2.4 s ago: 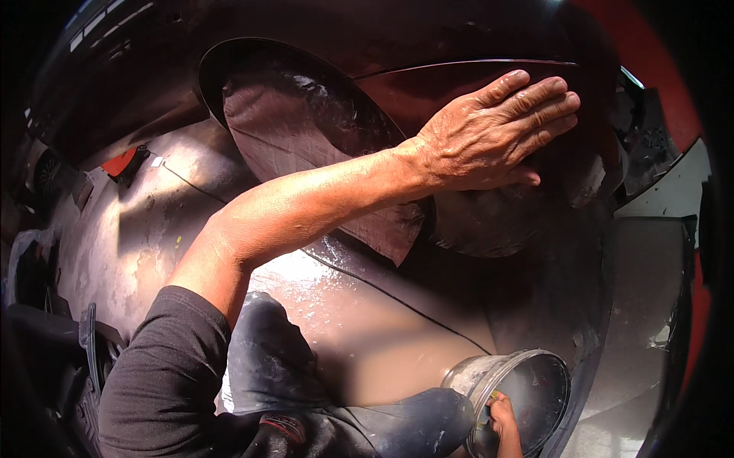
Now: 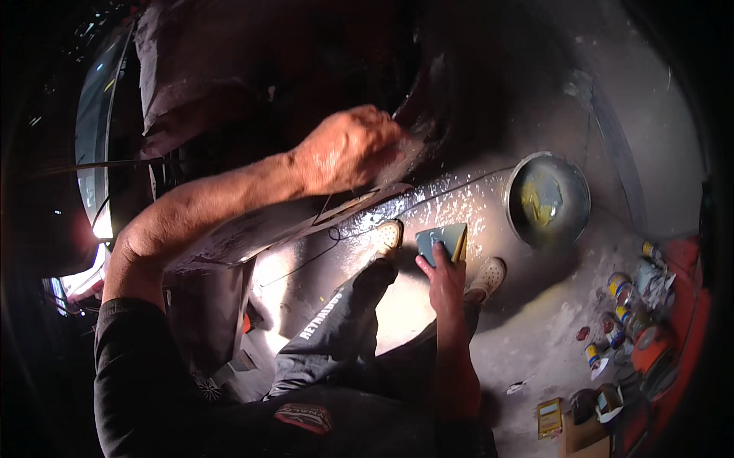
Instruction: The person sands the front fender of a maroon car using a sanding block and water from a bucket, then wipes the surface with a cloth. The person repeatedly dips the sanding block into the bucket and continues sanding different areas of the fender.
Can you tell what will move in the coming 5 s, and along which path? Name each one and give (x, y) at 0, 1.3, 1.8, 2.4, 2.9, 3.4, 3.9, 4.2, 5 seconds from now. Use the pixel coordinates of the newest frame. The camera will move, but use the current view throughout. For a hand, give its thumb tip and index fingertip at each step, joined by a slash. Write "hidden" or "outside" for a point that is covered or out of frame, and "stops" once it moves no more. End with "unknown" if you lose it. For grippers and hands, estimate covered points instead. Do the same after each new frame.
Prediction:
yellow sanding block with grey sandpaper: (443, 244) (371, 183) (369, 187) (395, 181) (378, 182) (347, 197) (307, 224) (311, 225) (369, 194)
left hand: (404, 165)/(410, 142) (353, 137)/(353, 101) (350, 138)/(353, 107) (325, 127)/(343, 120) (331, 129)/(347, 115) (337, 131)/(351, 100) (344, 136)/(349, 101) (348, 138)/(351, 101) (340, 130)/(349, 91)
right hand: (440, 240)/(443, 231) (359, 178)/(380, 176) (356, 183)/(374, 180) (381, 177)/(397, 174) (365, 178)/(384, 175) (347, 188)/(373, 185) (302, 213)/(337, 202) (308, 214)/(336, 203) (357, 197)/(377, 190)

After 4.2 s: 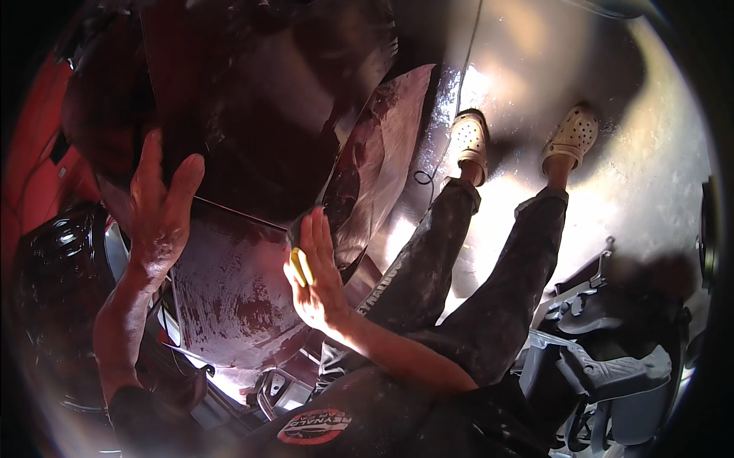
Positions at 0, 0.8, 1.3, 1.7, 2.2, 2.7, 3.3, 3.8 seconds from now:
yellow sanding block with grey sandpaper: (300, 261) (352, 145) (313, 209) (309, 208) (298, 260) (332, 166) (314, 189) (339, 137)
left hand: (194, 158)/(166, 126) (187, 161)/(154, 126) (184, 156)/(154, 129) (181, 165)/(152, 133) (187, 152)/(159, 124) (195, 157)/(166, 126) (184, 166)/(161, 134) (177, 170)/(148, 143)
right hand: (292, 248)/(303, 209) (341, 165)/(358, 130) (315, 195)/(311, 164) (306, 197)/(312, 162) (298, 249)/(312, 202) (307, 189)/(318, 149) (308, 180)/(320, 143) (329, 139)/(346, 108)

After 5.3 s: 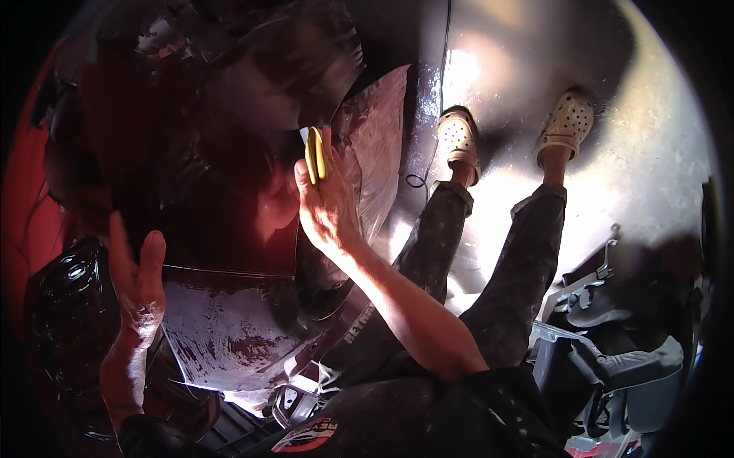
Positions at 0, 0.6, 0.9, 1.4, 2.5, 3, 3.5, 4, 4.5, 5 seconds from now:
yellow sanding block with grey sandpaper: (313, 153) (309, 146) (358, 94) (322, 142) (529, 121) (521, 82) (484, 132) (501, 165) (501, 172) (508, 156)
left hand: (146, 235)/(120, 210) (147, 231)/(124, 206) (145, 230)/(122, 206) (147, 232)/(121, 208) (359, 140)/(353, 97) (487, 79)/(502, 82) (468, 140)/(478, 118) (481, 164)/(489, 146) (490, 173)/(493, 163) (492, 156)/(501, 145)
right hand: (301, 157)/(318, 124) (295, 149)/(316, 113) (344, 104)/(349, 94) (306, 154)/(324, 125) (510, 132)/(511, 137) (532, 99)/(540, 82) (573, 8)/(574, 2) (614, 140)/(616, 127) (574, 36)/(581, 35) (555, 51)/(554, 41)

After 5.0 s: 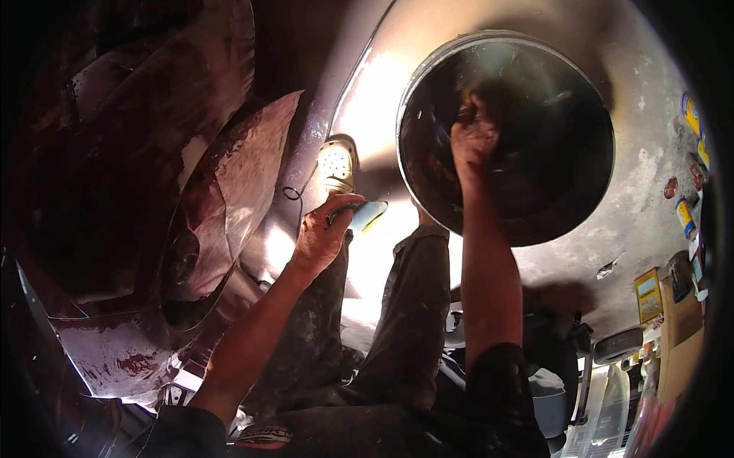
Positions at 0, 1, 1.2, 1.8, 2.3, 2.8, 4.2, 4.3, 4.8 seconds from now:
yellow sanding block with grey sandpaper: (366, 214) (359, 219) (368, 201) (379, 221) (466, 188) (474, 165) (426, 264) (429, 265) (432, 259)
tan-backed sandpaper piece: (466, 108) (366, 212) (357, 235) (360, 242) (453, 168) (461, 152) (399, 266) (402, 269) (404, 260)
grey sandpaper sheet: hidden hidden hidden hidden (521, 157) (512, 193) hidden hidden hidden
yellow-backed sandpaper piece: hidden hidden hidden hidden hidden hidden (485, 99) (486, 103) (505, 138)
left hand: (349, 213)/(361, 202) (330, 199)/(355, 190) (341, 209)/(349, 192) (360, 236)/(359, 220) (452, 174)/(450, 139) (473, 152)/(461, 127) (395, 249)/(412, 223) (398, 255)/(417, 231) (423, 224)/(419, 221)
right hand: (462, 108)/(466, 96) (348, 256)/(394, 199) (373, 241)/(382, 206) (458, 90)/(465, 83) (547, 170)/(539, 158) (533, 200)/(524, 190) (487, 113)/(497, 98) (481, 123)/(491, 107) (496, 156)/(488, 147)

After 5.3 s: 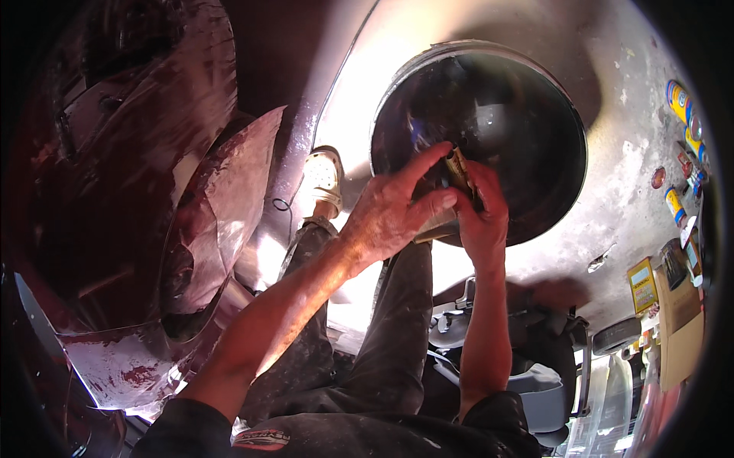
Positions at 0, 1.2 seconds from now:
tan-backed sandpaper piece: (429, 220) (431, 202)
yellow-backed sandpaper piece: (459, 174) (476, 176)
left hand: (452, 201)/(439, 153) (451, 184)/(464, 130)
right hand: (451, 193)/(462, 156) (496, 170)/(488, 168)

